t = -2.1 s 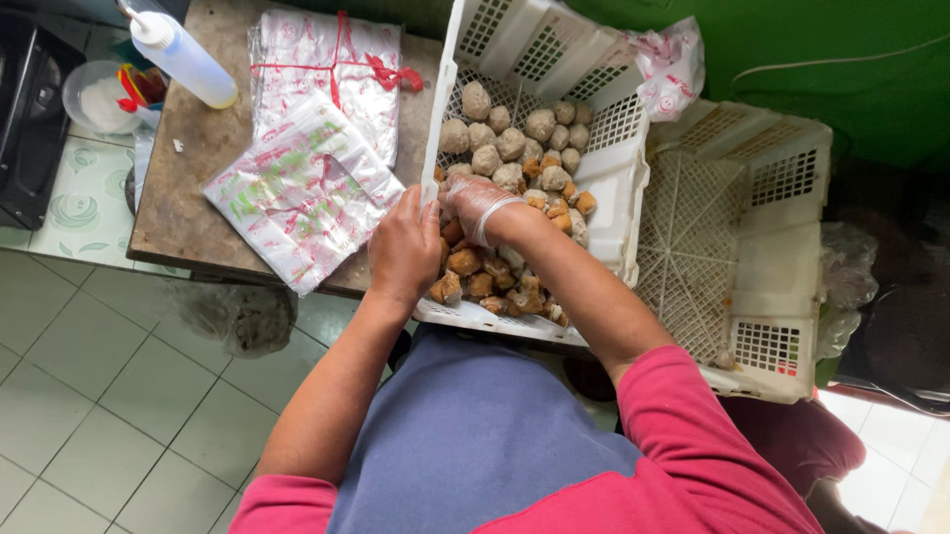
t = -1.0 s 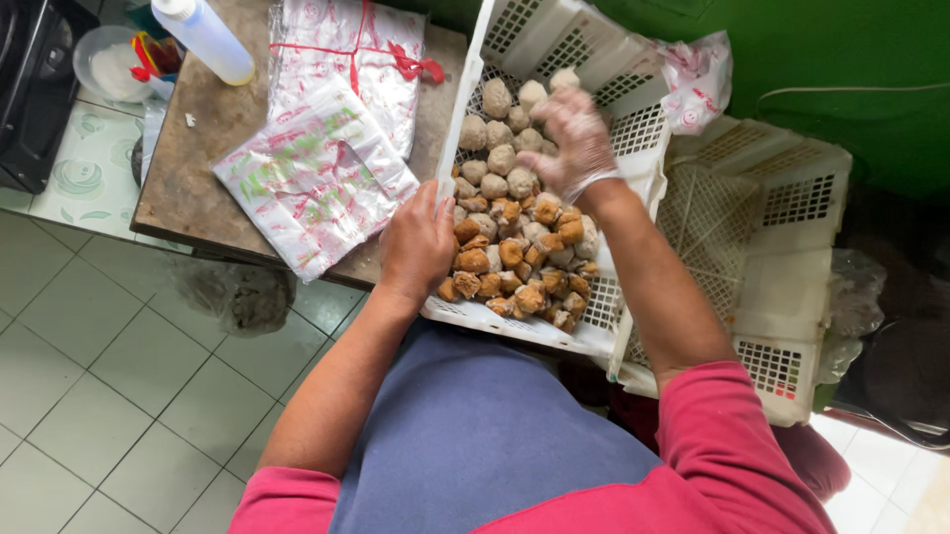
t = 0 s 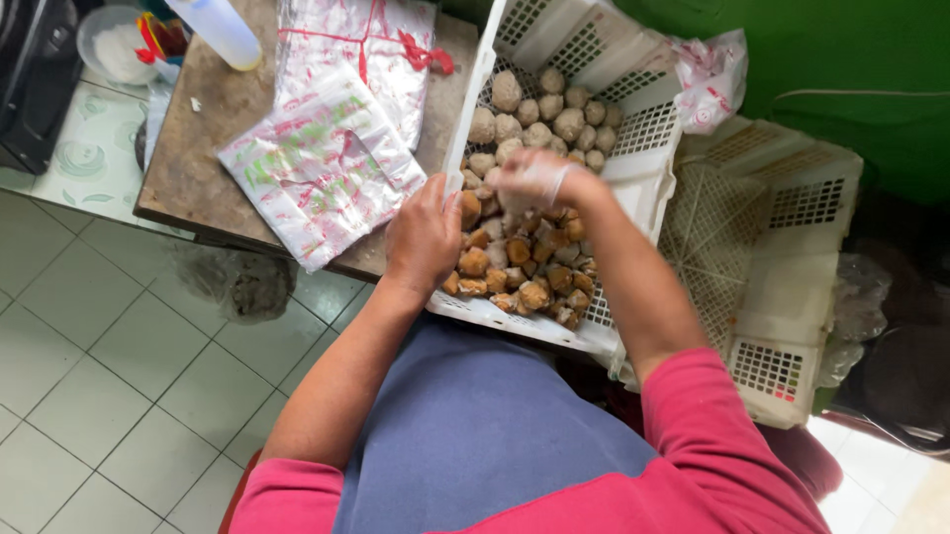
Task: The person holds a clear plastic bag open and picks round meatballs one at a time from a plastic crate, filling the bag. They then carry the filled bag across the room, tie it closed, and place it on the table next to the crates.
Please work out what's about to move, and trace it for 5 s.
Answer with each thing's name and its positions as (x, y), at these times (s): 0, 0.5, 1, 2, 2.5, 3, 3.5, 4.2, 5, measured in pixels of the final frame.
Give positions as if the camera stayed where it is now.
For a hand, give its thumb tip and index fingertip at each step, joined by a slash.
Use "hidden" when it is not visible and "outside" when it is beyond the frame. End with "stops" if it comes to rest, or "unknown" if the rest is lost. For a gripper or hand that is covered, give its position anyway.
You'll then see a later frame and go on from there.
large grey meatball: hidden hidden hidden hidden (536, 91) (498, 97) stops
left hand: (457, 192)/(447, 180) (459, 199)/(447, 182) (458, 202)/(448, 185) (491, 246)/(478, 198) (488, 249)/(471, 209) (478, 250)/(466, 219) (482, 250)/(469, 222) (482, 246)/(471, 224) (471, 246)/(465, 232)
right hand: (480, 183)/(495, 175) (494, 214)/(486, 188) (554, 261)/(550, 210) (586, 264)/(570, 240) (549, 108)/(550, 89) (551, 268)/(553, 245) (558, 244)/(540, 224) (549, 251)/(542, 235) (484, 272)/(474, 266)

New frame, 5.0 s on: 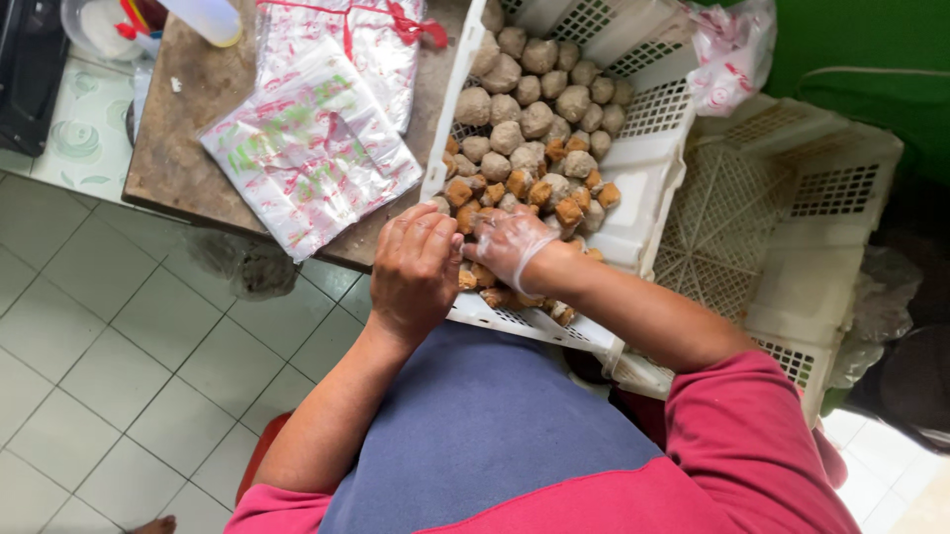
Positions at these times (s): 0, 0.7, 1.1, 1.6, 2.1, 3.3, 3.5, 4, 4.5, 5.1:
clear plastic bag with pink print: (729, 56) (729, 56) (729, 56) (729, 56) (729, 56) (748, 62) (724, 87) (664, 231) (560, 254) (539, 296)
white plastic crate of meatballs: (558, 160) (557, 163) (550, 137) (555, 150) (547, 152) stops
large pale meatball: hidden (543, 1) (615, 118) stops
left hand: (459, 237)/(453, 222) (457, 233)/(451, 218) (458, 229)/(452, 216) (445, 229)/(418, 191) (356, 204)/(348, 190) (483, 242)/(473, 211) (654, 182)/(648, 140) (643, 286)/(661, 271) (567, 293)/(571, 296) (538, 304)/(544, 294)
right hand: (479, 260)/(470, 253) (567, 40)/outside (508, 214)/(513, 182) (497, 226)/(494, 200) (470, 275)/(455, 237) (767, 72)/(757, 70) (754, 133)/(746, 118) (700, 295)/(715, 245) (605, 276)/(599, 251) (602, 291)/(586, 271)

